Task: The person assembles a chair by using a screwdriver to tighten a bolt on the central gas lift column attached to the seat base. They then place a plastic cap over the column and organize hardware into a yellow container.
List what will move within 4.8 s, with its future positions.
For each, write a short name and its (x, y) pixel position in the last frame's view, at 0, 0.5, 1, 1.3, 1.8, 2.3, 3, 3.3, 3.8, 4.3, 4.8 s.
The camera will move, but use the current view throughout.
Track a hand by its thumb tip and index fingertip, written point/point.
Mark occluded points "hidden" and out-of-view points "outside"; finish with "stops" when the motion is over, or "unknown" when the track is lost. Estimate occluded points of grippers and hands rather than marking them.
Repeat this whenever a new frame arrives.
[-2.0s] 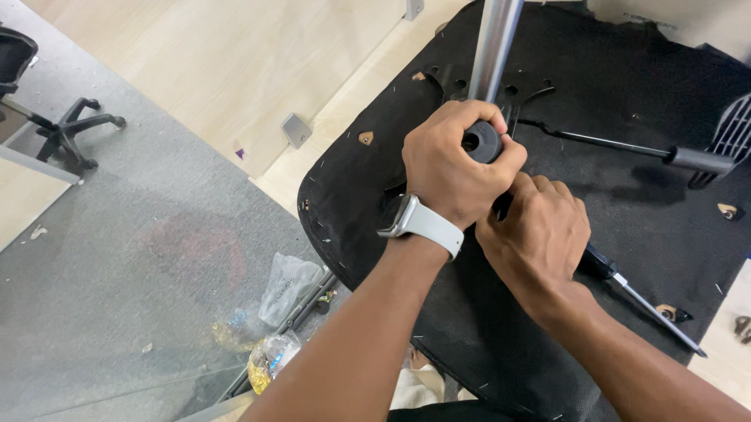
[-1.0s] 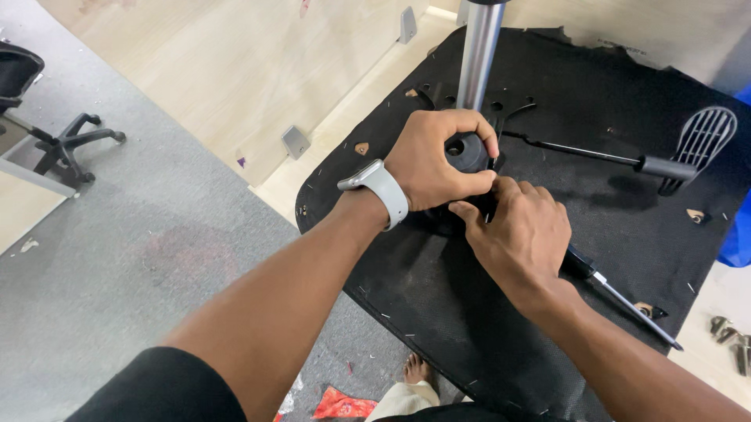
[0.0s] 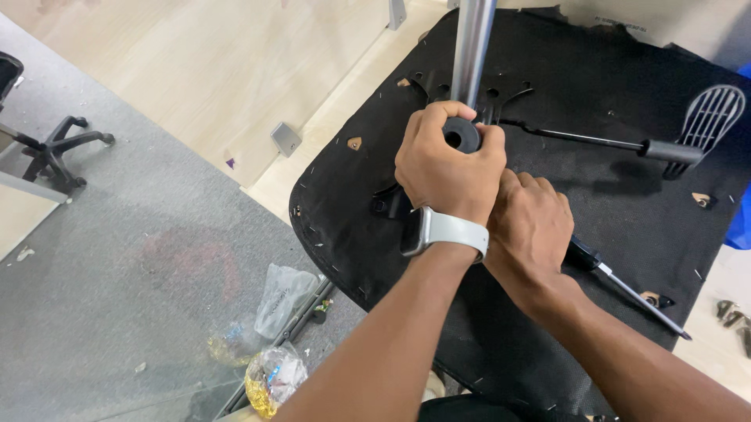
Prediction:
black round tension knob: (460, 136) (457, 139) (449, 146) stops
left hand: (482, 123)/(467, 117) (496, 140)/(467, 112) (479, 189)/(474, 134) (483, 178)/(469, 127) (490, 147)/(444, 117) (475, 200)/(467, 124) (483, 177)/(483, 135) (486, 168)/(477, 126) (490, 142)/(459, 115) (488, 179)/(462, 120) (476, 181)/(477, 142)
right hand: (476, 204)/(498, 199) (473, 205)/(495, 197) (463, 205)/(495, 177) (466, 205)/(493, 175) (466, 209)/(496, 192) (470, 203)/(494, 175) (454, 203)/(491, 174) (460, 203)/(492, 178) (470, 210)/(496, 197) (466, 205)/(491, 182) (450, 202)/(488, 175)

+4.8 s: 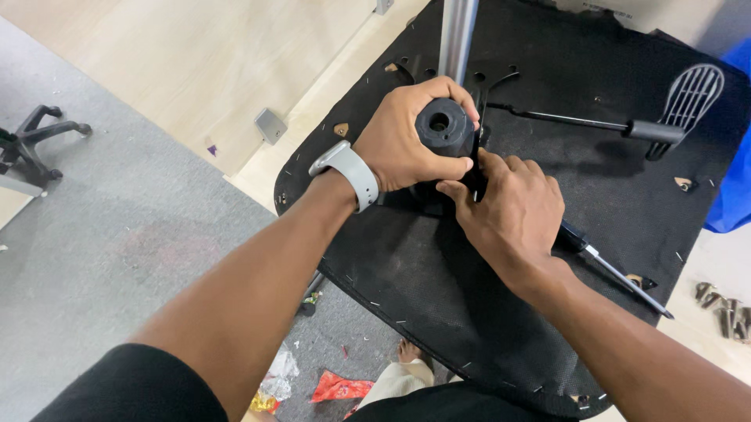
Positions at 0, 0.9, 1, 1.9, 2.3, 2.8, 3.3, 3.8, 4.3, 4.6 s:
black chair tilt mechanism with gas lift column and lever: (459, 87) (452, 98) (455, 97) (455, 89) (453, 88) (450, 97) (452, 102) (460, 105) (449, 104) (449, 98)
black round tension knob: (444, 128) (440, 121) (442, 122) (440, 126) (441, 126) (436, 132) (439, 134) (441, 138) (434, 145) (434, 140)
left hand: (467, 165)/(468, 125) (473, 115)/(436, 99) (475, 112)/(440, 96) (467, 165)/(465, 117) (474, 156)/(460, 107) (478, 150)/(431, 104) (471, 163)/(433, 111) (476, 179)/(437, 113) (362, 193)/(359, 177) (362, 189)/(361, 179)
right hand: (441, 188)/(479, 160) (471, 188)/(484, 177) (472, 190)/(484, 172) (450, 184)/(476, 152) (457, 185)/(474, 156) (465, 194)/(477, 159) (458, 189)/(479, 161) (453, 197)/(485, 178) (477, 183)/(476, 109) (422, 191)/(450, 99)

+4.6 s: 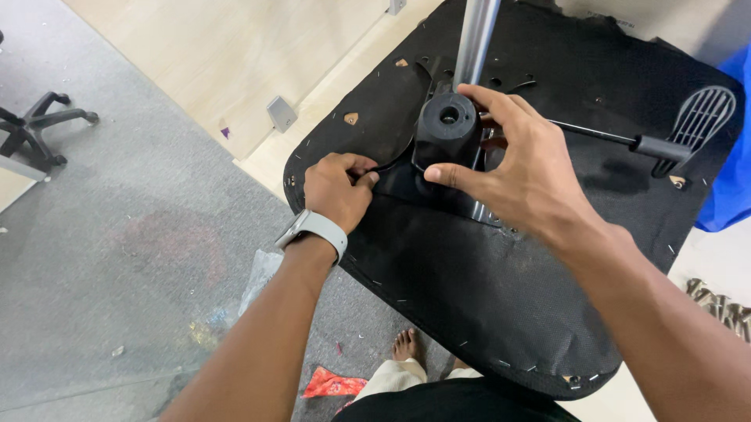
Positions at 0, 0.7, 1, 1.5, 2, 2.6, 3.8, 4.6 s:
black chair tilt mechanism with gas lift column and lever: (461, 93) (462, 90) (466, 89) (477, 88) (465, 85) (415, 105) (430, 114) (448, 106)
black round tension knob: (447, 129) (446, 126) (451, 123) (453, 122) (451, 118) (432, 122) (452, 135) (464, 135)
left hand: (372, 177)/(372, 167) (372, 183)/(370, 165) (382, 194)/(363, 170) (373, 189)/(340, 162) (376, 192)/(371, 164) (371, 202)/(367, 168) (387, 173)/(377, 172) (383, 174)/(376, 171)
right hand: (434, 176)/(465, 90) (437, 170)/(464, 93) (433, 156)/(473, 98) (436, 152)/(474, 93) (434, 151)/(472, 101) (393, 143)/(458, 106) (417, 149)/(470, 121) (423, 148)/(483, 121)

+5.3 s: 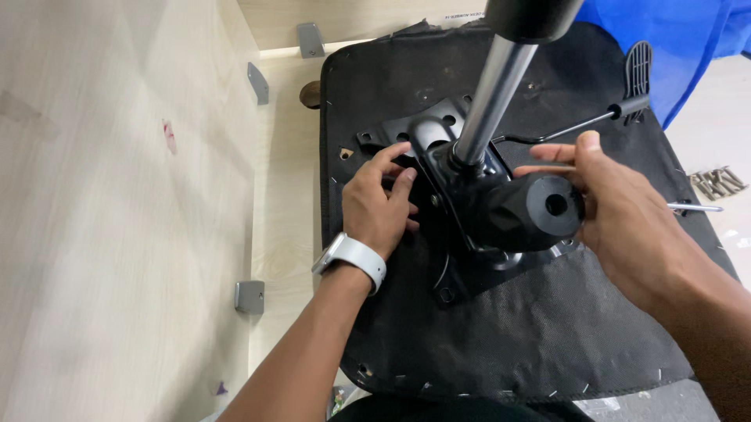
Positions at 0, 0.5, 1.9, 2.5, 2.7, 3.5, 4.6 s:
left hand: (413, 171)/(409, 146) (419, 168)/(425, 151) (504, 175)/(445, 137) (503, 172)/(444, 136) (504, 169)/(443, 133) (442, 174)/(434, 135) (443, 178)/(436, 139)
right hand: (578, 148)/(535, 163) (531, 140)/(534, 132) (661, 49)/(662, 73) (647, 43)/(633, 70) (648, 43)/(633, 74) stops

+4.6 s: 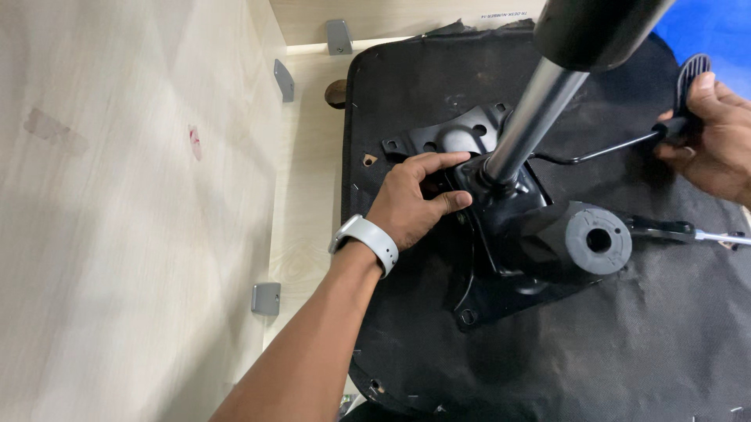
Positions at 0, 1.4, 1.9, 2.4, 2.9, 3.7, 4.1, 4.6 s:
left hand: (475, 204)/(469, 160) (525, 210)/(482, 163) (522, 214)/(482, 166) (520, 214)/(479, 166) (521, 214)/(479, 163) (736, 2)/outside outside/(663, 0) outside/(653, 11)
right hand: (708, 76)/(680, 104) (677, 64)/(672, 102) (702, 76)/(679, 108) (681, 69)/(679, 106) (704, 74)/(681, 107) (689, 69)/(668, 90) (668, 63)/(662, 103) (649, 72)/(655, 114)

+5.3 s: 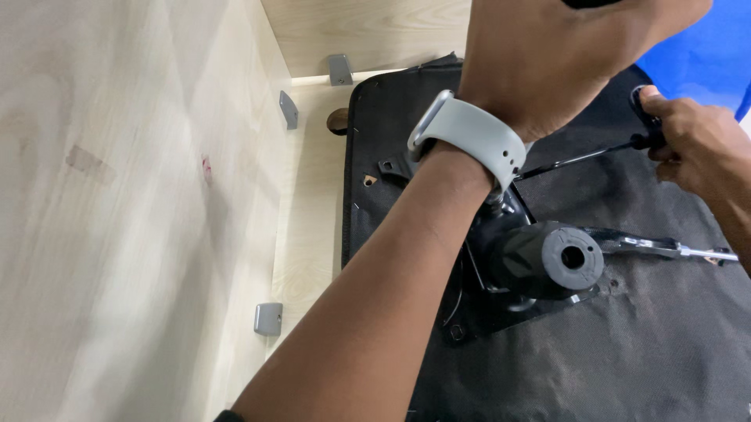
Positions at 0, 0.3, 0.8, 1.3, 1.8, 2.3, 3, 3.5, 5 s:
black chair tilt mechanism with gas lift column and lever: (498, 217) (499, 219) (505, 215) (506, 217) (499, 222) (496, 219) (498, 215) (494, 216) (496, 198)
black round tension knob: (559, 258) (561, 261) (560, 254) (559, 256) (559, 254) (563, 254) (570, 256) (572, 260) (574, 242)
left hand: (693, 12)/outside (679, 9)/(637, 51) (675, 1)/(631, 51) outside/(623, 53) outside/(624, 52) (429, 210)/(389, 187) (477, 262)/(448, 218) (492, 264)/(456, 217) (606, 273)/(584, 220)
right hand: (647, 89)/(653, 130) (647, 93)/(656, 132) (638, 88)/(647, 130) (637, 91)/(650, 128) (657, 93)/(643, 129) (601, 189)/(615, 167) (588, 216)/(544, 191) (624, 161)/(607, 140) (573, 58)/(568, 86)

